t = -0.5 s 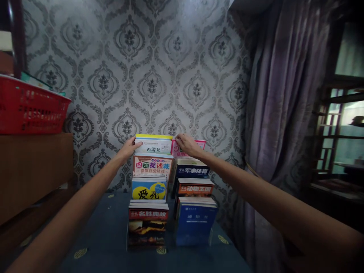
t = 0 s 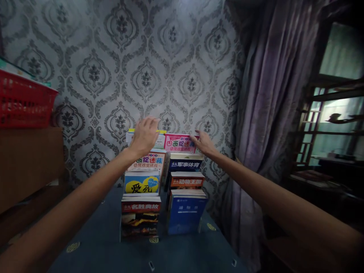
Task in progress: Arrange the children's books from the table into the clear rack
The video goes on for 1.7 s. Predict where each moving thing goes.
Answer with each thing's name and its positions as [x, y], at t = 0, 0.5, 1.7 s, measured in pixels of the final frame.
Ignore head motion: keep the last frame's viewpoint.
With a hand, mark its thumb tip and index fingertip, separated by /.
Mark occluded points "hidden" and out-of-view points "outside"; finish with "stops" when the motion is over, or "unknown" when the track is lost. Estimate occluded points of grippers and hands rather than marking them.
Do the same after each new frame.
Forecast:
left hand: [156, 131]/[158, 121] [166, 139]/[168, 131] [121, 202]/[123, 192]
right hand: [189, 135]/[190, 133] [206, 148]/[201, 150] [156, 207]/[156, 197]

